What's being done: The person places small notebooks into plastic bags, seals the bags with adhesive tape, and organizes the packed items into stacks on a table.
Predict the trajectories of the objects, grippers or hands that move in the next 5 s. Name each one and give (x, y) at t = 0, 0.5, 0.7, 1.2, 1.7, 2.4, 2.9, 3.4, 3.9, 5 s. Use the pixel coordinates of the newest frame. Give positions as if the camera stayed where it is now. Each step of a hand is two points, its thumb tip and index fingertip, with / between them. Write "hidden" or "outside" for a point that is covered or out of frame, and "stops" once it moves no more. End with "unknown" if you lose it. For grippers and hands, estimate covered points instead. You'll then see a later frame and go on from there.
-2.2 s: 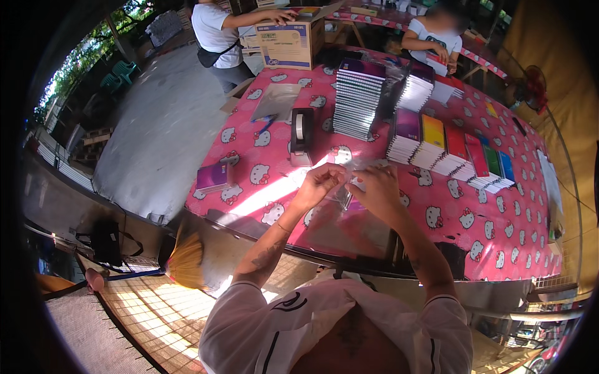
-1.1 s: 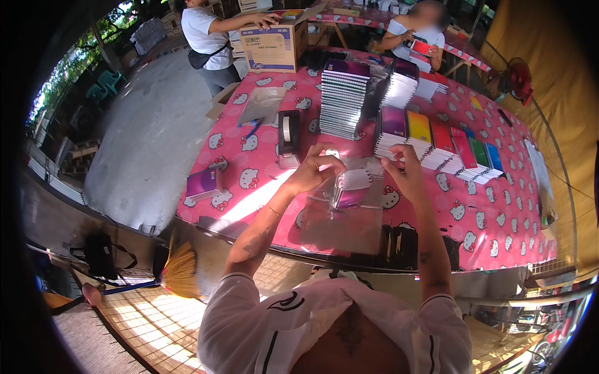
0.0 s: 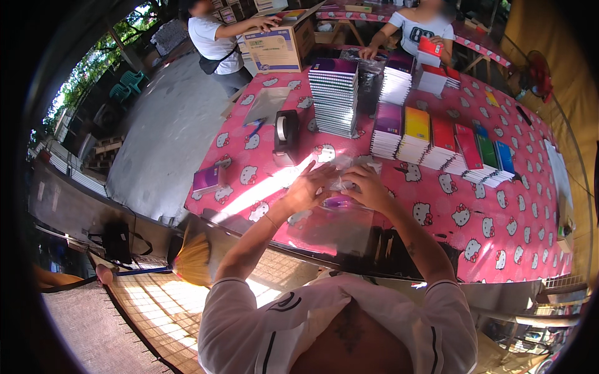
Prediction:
left hand: (333, 197)/(336, 178) (336, 180)/(336, 169) (334, 183)/(334, 167) (304, 150)/(293, 143) (279, 150)/(275, 148) (334, 171)/(332, 166) (348, 174)/(347, 154) (332, 206)/(323, 187) (284, 153)/(281, 148) (327, 190)/(332, 186)
right hand: (343, 193)/(343, 177) (342, 184)/(344, 177) (342, 182)/(341, 170) (346, 175)/(350, 164) (345, 176)/(348, 167) (345, 177)/(349, 167) (354, 176)/(359, 167) (353, 199)/(351, 185) (358, 185)/(362, 171) (356, 177)/(360, 164)

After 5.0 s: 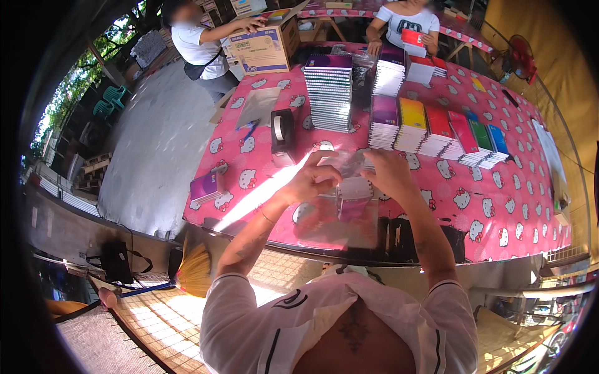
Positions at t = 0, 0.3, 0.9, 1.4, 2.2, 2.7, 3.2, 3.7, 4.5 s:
bagged bundle of small notebooks with purple cover: (354, 194) (354, 194) (347, 198) (350, 203) (349, 202) (348, 197) (350, 197) (352, 199) (237, 181)
left hand: (333, 186)/(339, 180) (341, 183)/(345, 179) (345, 176)/(341, 162) (342, 201)/(351, 180) (345, 196)/(348, 187) (321, 166)/(311, 156) (273, 161)/(274, 160) (351, 180)/(347, 169) (226, 187)/(231, 192)
right hand: (361, 170)/(364, 156) (379, 188)/(380, 171) (360, 179)/(358, 166) (357, 206)/(355, 180) (355, 195)/(356, 188) (357, 184)/(358, 172) (358, 184)/(358, 171) (356, 185)/(359, 170) (344, 196)/(342, 186)

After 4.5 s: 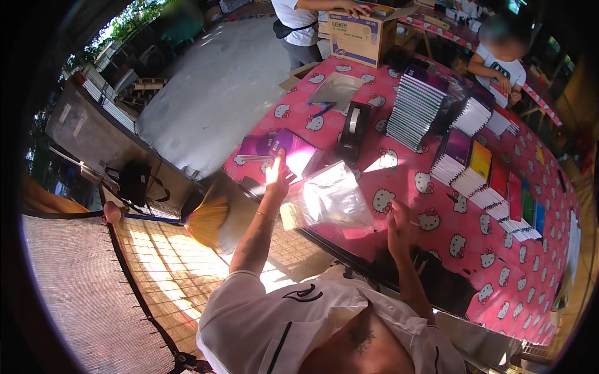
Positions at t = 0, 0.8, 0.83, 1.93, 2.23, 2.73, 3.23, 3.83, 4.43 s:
bagged bundle of small notebooks with purple cover: (296, 152) (279, 136) (274, 136) (287, 117) stops
blue spiral notebook: (539, 218) (539, 218) (539, 218) (539, 218) (539, 218) (536, 253) (490, 280) stops
left hand: (285, 154)/(287, 161) (258, 134)/(269, 130) (255, 132)/(265, 128) (315, 124)/(292, 117) (379, 236)/(380, 205) (524, 241)/(535, 225) (469, 287)/(479, 283) (474, 257)/(481, 246) (465, 259)/(473, 247)
right hand: (395, 211)/(396, 201) (427, 198)/(423, 192) (430, 199)/(425, 194) (454, 235)/(473, 224) (504, 244)/(522, 238) (522, 268)/(527, 263) (524, 266)/(530, 259) (552, 220)/(553, 213) (525, 213)/(530, 210)

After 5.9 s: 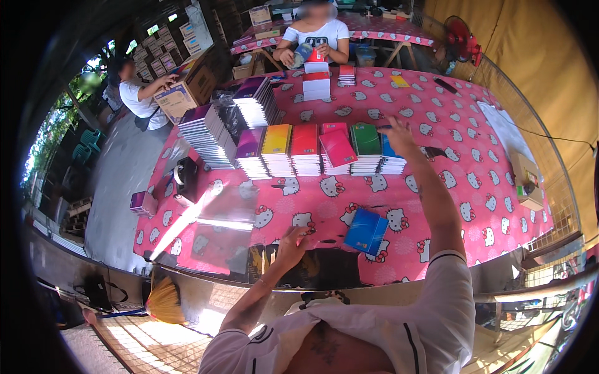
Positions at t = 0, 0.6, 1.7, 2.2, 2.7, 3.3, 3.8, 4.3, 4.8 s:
pinkish-red spiral notebook: (338, 148) (360, 213) hidden hidden hidden hidden hidden hidden hidden
yellow spiral notebook: (276, 139) (276, 139) (372, 231) (375, 231) hidden hidden hidden hidden hidden
yellow spiral notebook: hidden hidden (269, 140) (347, 252) stops
green spiral notebook: (366, 139) (366, 139) (366, 139) (364, 139) (368, 210) (360, 218) stops
pink spiral notebook: hidden (333, 139) (333, 139) (333, 139) (328, 140) (364, 240) stops
purple spiral notebook: (250, 143) (250, 143) (250, 143) (250, 143) (250, 143) (250, 143) (250, 148) (360, 236) (399, 237)
purple spiral notebook: hidden hidden hidden hidden hidden hidden hidden (257, 145) (277, 178)
left hand: (307, 240)/(307, 230) (299, 167)/(306, 155) (287, 160)/(292, 148) (367, 191)/(359, 190) (331, 153)/(338, 138) (281, 160)/(279, 139) (265, 168)/(270, 156) (324, 182)/(327, 168) (263, 167)/(268, 157)
right hand: (390, 135)/(382, 128) (380, 207)/(374, 205) (367, 241)/(352, 235) (367, 161)/(363, 148) (362, 229)/(359, 223) (367, 243)/(384, 227) (364, 239)/(383, 221) (369, 245)/(372, 230) (407, 234)/(419, 224)

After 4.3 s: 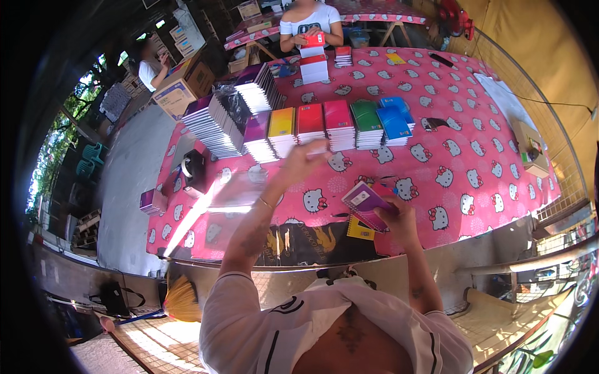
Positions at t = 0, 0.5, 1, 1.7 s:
purple spiral notebook: (368, 205) (408, 205) (407, 199) hidden
purple spiral notebook: (256, 127) (280, 156) (328, 174) (337, 213)
left hand: (327, 156)/(328, 142) (264, 148)/(268, 137) (320, 146)/(323, 144) (326, 224)/(321, 193)
right hand: (378, 214)/(380, 198) (415, 201)/(426, 190) (407, 201)/(424, 175) (335, 224)/(350, 192)

